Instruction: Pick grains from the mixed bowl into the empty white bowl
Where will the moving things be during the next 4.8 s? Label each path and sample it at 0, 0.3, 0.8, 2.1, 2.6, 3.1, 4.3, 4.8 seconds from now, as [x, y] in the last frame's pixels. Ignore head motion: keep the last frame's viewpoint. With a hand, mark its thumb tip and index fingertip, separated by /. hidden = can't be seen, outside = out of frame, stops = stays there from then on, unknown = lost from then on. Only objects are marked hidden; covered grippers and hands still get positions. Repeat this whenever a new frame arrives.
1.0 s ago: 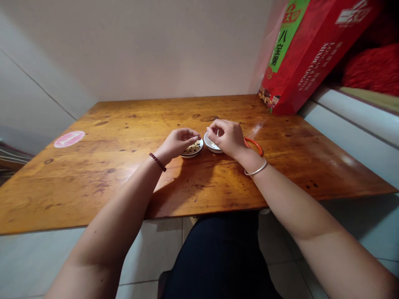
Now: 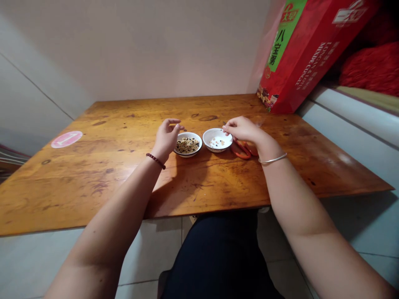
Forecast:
left hand: [179, 125]/[180, 123] [180, 126]/[181, 124] [182, 130]/[184, 128] [183, 144]/[191, 146] [182, 141]/[189, 142] [191, 139]/[194, 139] [194, 129]/[190, 127] [195, 128]/[192, 128]
right hand: [222, 127]/[223, 134] [221, 131]/[221, 135] [219, 131]/[218, 134] [217, 125]/[217, 128] [215, 126]/[216, 129] [214, 125]/[215, 129] [209, 117]/[211, 126] [209, 119]/[213, 129]

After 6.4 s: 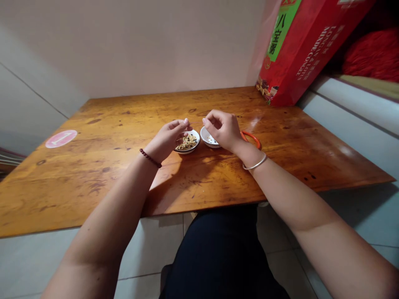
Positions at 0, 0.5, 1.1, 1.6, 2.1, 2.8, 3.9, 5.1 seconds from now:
small dark grain: [188, 123] [193, 125] [204, 118] hidden hidden hidden hidden hidden
left hand: [191, 119]/[188, 128] [198, 126]/[191, 131] [184, 114]/[185, 121] [180, 131]/[181, 121] [173, 134]/[182, 134] [180, 139]/[188, 140] [180, 139]/[188, 140] [191, 132]/[189, 131]
right hand: [201, 119]/[207, 127] [197, 126]/[200, 131] [201, 111]/[205, 122] [221, 125]/[221, 128] [213, 127]/[214, 129] [213, 124]/[214, 127] [214, 120]/[216, 124] [203, 118]/[204, 124]

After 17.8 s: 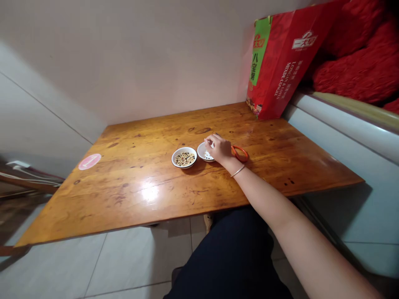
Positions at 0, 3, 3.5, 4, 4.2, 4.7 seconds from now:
right hand: [205, 139]/[207, 143] [204, 142]/[205, 144] [210, 141]/[209, 144] [211, 145]/[210, 147] stops

